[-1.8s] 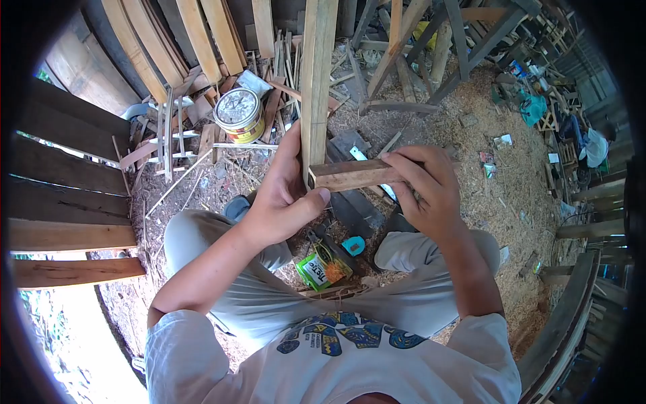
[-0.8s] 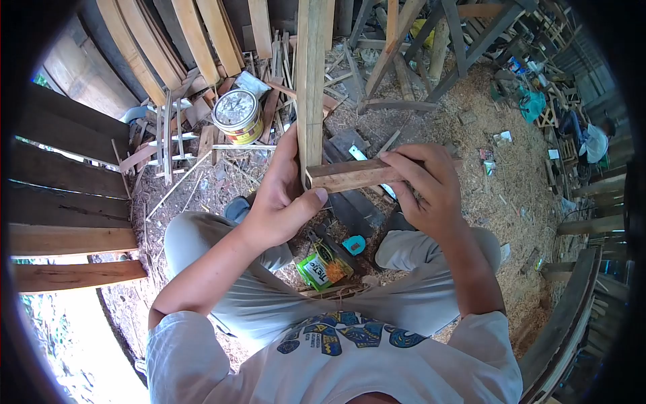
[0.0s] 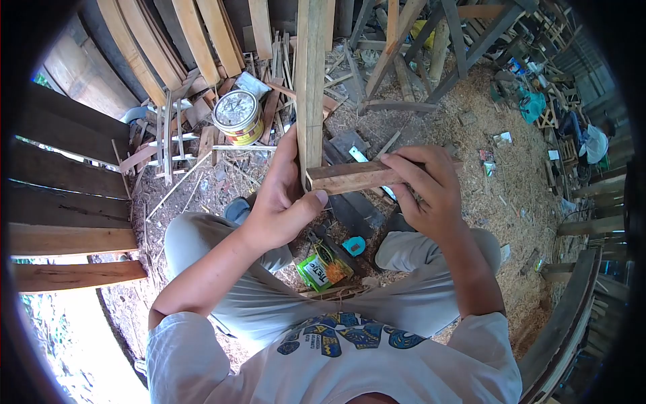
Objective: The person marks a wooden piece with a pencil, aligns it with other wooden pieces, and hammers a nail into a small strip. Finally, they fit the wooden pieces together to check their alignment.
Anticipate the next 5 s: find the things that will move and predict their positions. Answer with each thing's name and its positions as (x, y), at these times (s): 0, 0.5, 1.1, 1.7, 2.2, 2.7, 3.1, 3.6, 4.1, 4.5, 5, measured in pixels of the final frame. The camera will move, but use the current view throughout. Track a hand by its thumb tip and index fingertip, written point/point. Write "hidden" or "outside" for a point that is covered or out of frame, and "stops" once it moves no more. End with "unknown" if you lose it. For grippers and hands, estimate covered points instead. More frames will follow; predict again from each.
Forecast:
reddish-brown wooden strip: (371, 175) (372, 174) (366, 165) (363, 138) (346, 114) (338, 116) (291, 141) (236, 156) (254, 119) (247, 167) (270, 198)
pale wooden strip with pencil marks: (311, 86) (310, 85) (309, 124) (289, 128) (262, 113) (251, 128) (228, 126) (205, 144) (142, 181) (156, 202) (218, 227)
left hand: (328, 193)/(313, 115) (326, 189)/(311, 115) (312, 163)/(324, 141) (290, 141)/(305, 143) (266, 128)/(274, 132) (235, 143)/(250, 144) (210, 154)/(230, 150) (195, 175)/(211, 172) (138, 211)/(154, 211) (153, 237)/(157, 236) (219, 242)/(213, 236)
right hand: (394, 180)/(387, 158) (395, 181)/(387, 158) (395, 173)/(396, 140) (424, 147)/(430, 121) (474, 121)/(482, 98) (517, 221)/(537, 182) (327, 223)/(314, 173) (227, 191)/(220, 171) (245, 140)/(234, 120) (239, 177)/(232, 165) (252, 209)/(247, 204)

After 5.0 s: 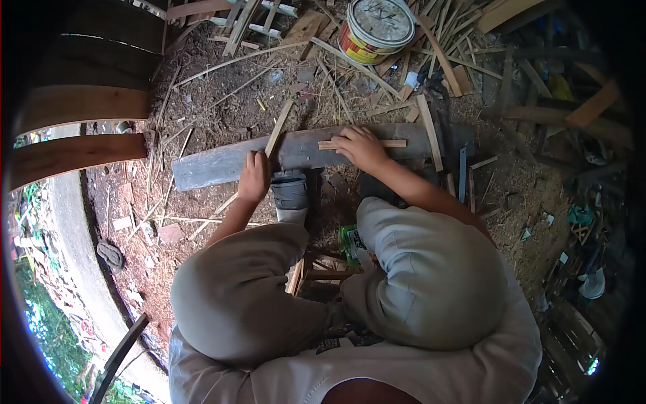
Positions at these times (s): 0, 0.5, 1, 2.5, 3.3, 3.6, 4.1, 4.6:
hammer: hidden hidden hidden hidden hidden (391, 220) (392, 221) (424, 194)
left hand: (268, 161)/(262, 150) (294, 139)/(289, 117) (349, 95)/(348, 87) (367, 136)/(363, 142) (359, 151)/(358, 150) (413, 155)/(411, 151) (370, 132)/(369, 130) (316, 145)/(312, 141)
right hand: (338, 149)/(335, 139) (364, 94)/(367, 85) (380, 19)/(381, 19) (450, 182)/(451, 180) (411, 213)/(414, 209) (385, 215)/(394, 210) (383, 217)/(396, 210) (417, 195)/(421, 193)

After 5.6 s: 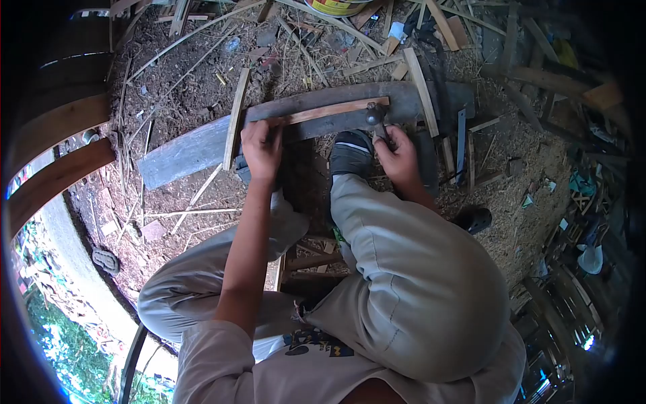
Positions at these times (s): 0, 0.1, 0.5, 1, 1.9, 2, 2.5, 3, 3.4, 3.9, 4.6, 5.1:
reddish-brown wooden strip: (328, 110) (328, 110) (333, 109) (333, 111) (332, 112) (332, 112) (330, 115) (329, 118) (308, 121) (321, 110) stops
hammer: (382, 129) (378, 126) (341, 125) (311, 128) (300, 139) (299, 139) (341, 113) (353, 115) (363, 120) (421, 129) (413, 128) (403, 115)
left hand: (281, 122)/(278, 122) (282, 124)/(280, 123) (286, 122)/(278, 116) (285, 125)/(274, 123) (283, 125)/(271, 125) (282, 124)/(269, 124) (285, 121)/(271, 120) (280, 118)/(273, 114) (297, 79)/(306, 81) (366, 104)/(361, 93) (348, 74)/(341, 54) (349, 76)/(340, 55)
right hand: (375, 138)/(379, 137) (372, 133)/(377, 132) (340, 136)/(341, 126) (311, 139)/(313, 120) (302, 146)/(308, 132) (302, 150)/(307, 134) (335, 118)/(348, 106) (344, 125)/(359, 109) (349, 127)/(364, 120) (412, 135)/(410, 139) (410, 137)/(404, 135) (402, 124)/(398, 120)

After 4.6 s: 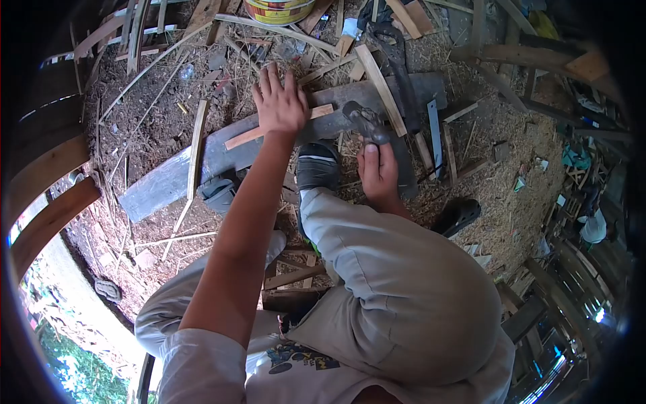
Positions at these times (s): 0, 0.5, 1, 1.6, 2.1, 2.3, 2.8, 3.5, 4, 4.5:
hammer: (369, 133) (356, 122) (351, 119) (347, 94) (344, 98) (345, 100) (344, 100) (358, 117) (365, 117) (380, 115)
right hand: (366, 144)/(360, 142) (354, 131)/(352, 127) (352, 131)/(352, 125) (330, 100)/(337, 98) (330, 105)/(336, 105) (330, 106)/(336, 105) (330, 106)/(335, 105) (357, 131)/(349, 127) (358, 132)/(351, 118) (369, 131)/(362, 113)

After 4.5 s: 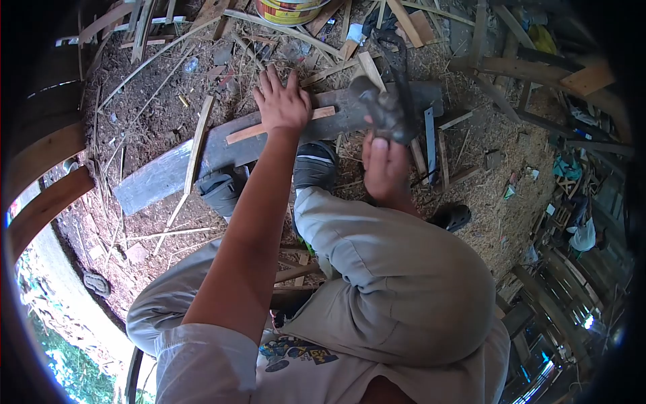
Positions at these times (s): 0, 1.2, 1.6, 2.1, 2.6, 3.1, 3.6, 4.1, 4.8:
hammer: (384, 119) (363, 86) (358, 84) (380, 81) (355, 147) (353, 139) (349, 139) (351, 141) (359, 131)
right hand: (372, 134)/(366, 116) (363, 88)/(359, 100) (361, 88)/(357, 100) (378, 92)/(373, 96) (354, 155)/(360, 141) (355, 151)/(357, 136) (354, 144)/(355, 136) (354, 144)/(354, 139) (360, 135)/(354, 143)

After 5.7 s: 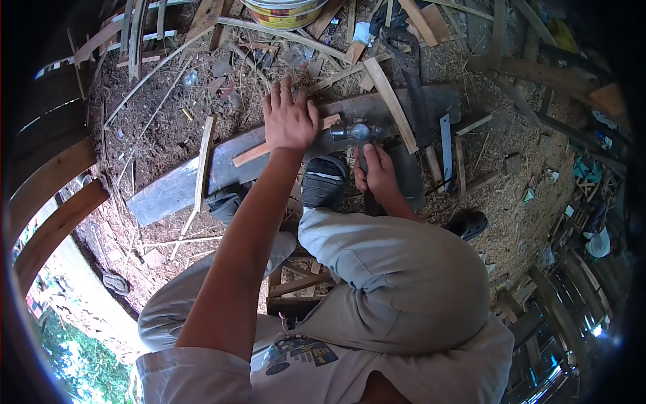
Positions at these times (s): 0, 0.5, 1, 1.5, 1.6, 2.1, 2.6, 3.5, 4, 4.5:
hammer: (360, 144) (356, 145) (357, 144) (356, 143) (357, 144) (384, 151) (383, 150) (382, 171) (385, 147) (385, 153)
right hand: (366, 142)/(355, 153) (365, 144)/(352, 155) (365, 142)/(351, 153) (364, 140)/(350, 152) (365, 141)/(351, 153) (370, 169)/(367, 160) (369, 166)/(366, 156) (368, 176)/(372, 161) (375, 167)/(373, 157) (365, 167)/(366, 157)

